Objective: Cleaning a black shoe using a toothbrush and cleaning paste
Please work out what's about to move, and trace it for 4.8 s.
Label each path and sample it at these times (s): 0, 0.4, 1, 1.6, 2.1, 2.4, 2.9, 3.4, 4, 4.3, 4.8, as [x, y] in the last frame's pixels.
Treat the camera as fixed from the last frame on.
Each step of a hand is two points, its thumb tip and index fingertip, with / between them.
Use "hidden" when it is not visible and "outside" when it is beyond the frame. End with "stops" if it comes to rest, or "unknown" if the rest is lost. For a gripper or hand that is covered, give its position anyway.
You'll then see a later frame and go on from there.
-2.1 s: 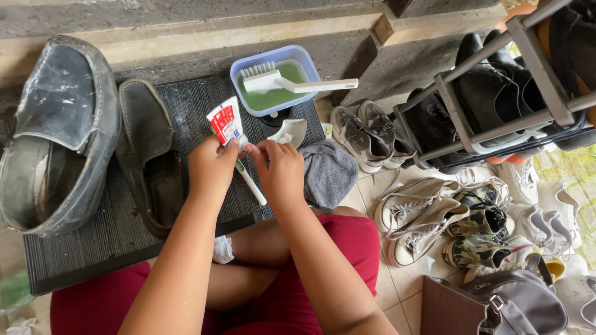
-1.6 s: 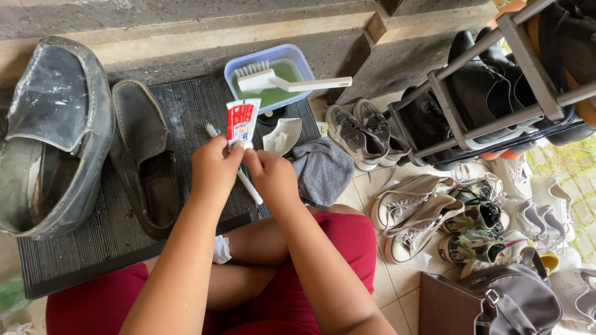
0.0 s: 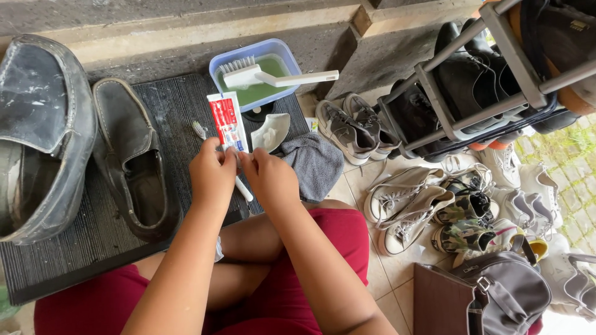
red and white toothpaste tube: [227, 123] [227, 130] [233, 136] [238, 140] [241, 145] stops
blue plastic tub with white scrub brush: [254, 74] [254, 74] [254, 74] [254, 74] [253, 74] [253, 75] [259, 76] [282, 94] stops
left hand: [230, 149]/[223, 143] [230, 155]/[215, 141] [236, 159]/[222, 146] [231, 129]/[220, 119] [223, 99]/[208, 94] [219, 105]/[213, 99] [226, 107]/[218, 100] [250, 122]/[242, 118] [249, 126]/[245, 119] stops
right hand: [243, 153]/[256, 171] [241, 158]/[254, 174] [243, 161]/[258, 173] [277, 127]/[276, 142] [297, 84]/[307, 94] [296, 80]/[298, 89] [303, 76]/[307, 84] [322, 101]/[325, 98] [323, 100]/[331, 92] stops

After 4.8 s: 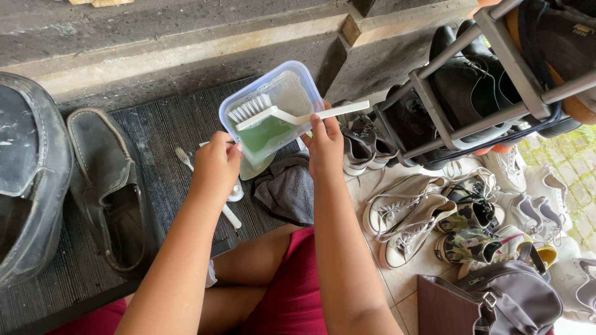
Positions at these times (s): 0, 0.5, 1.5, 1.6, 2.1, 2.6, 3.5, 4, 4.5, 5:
blue plastic tub with white scrub brush: [272, 111] [272, 106] [233, 99] stops
white and green toothbrush: [227, 213] [227, 213] [227, 213] [227, 213] [227, 213] [227, 213] [196, 180] [260, 157] [276, 166] [281, 165]
left hand: [236, 147]/[234, 142] [236, 138]/[234, 135] [194, 120]/[193, 116] [192, 121]/[191, 117] [185, 123]/[184, 117] [180, 125]/[170, 117] [194, 165]/[183, 152] [247, 157]/[248, 142] [264, 171]/[238, 148] [261, 173]/[240, 156]
right hand: [314, 115]/[322, 102] [315, 110]/[321, 102] [275, 102]/[285, 108] [274, 103]/[286, 109] [273, 111]/[277, 120] [259, 153]/[278, 136] [205, 188]/[215, 186] [265, 167]/[271, 170] [285, 173]/[284, 168] [292, 171]/[292, 171]

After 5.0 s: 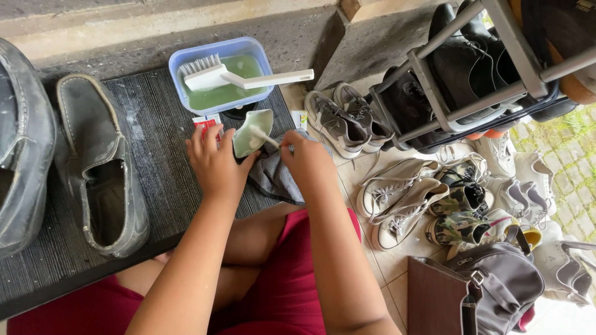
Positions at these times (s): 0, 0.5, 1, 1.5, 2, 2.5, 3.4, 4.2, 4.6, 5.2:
white and green toothbrush: [274, 142] [267, 146] [265, 148] [272, 143] [277, 135] [267, 147] [265, 152] [270, 146] [270, 139] [276, 138]
right hand: [284, 149]/[285, 149] [277, 149]/[277, 151] [276, 152]/[274, 151] [278, 150]/[276, 146] [283, 148]/[281, 133] [276, 155]/[270, 150] [276, 162]/[269, 156] [284, 158]/[277, 150] [280, 152]/[274, 143] [283, 151]/[279, 142]

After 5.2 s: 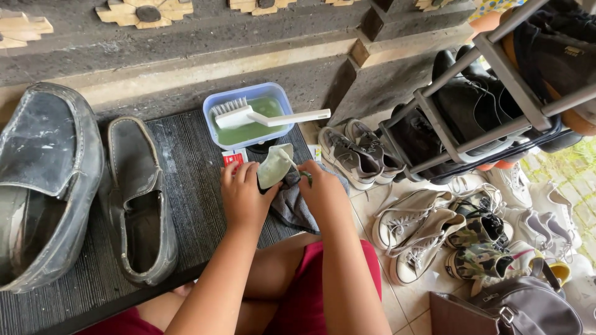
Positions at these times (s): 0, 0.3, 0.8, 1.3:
white and green toothbrush: [297, 168] [289, 173] [285, 174] [285, 178]
right hand: [304, 181]/[299, 173] [297, 182]/[292, 176] [291, 186]/[288, 178] [290, 190]/[287, 180]

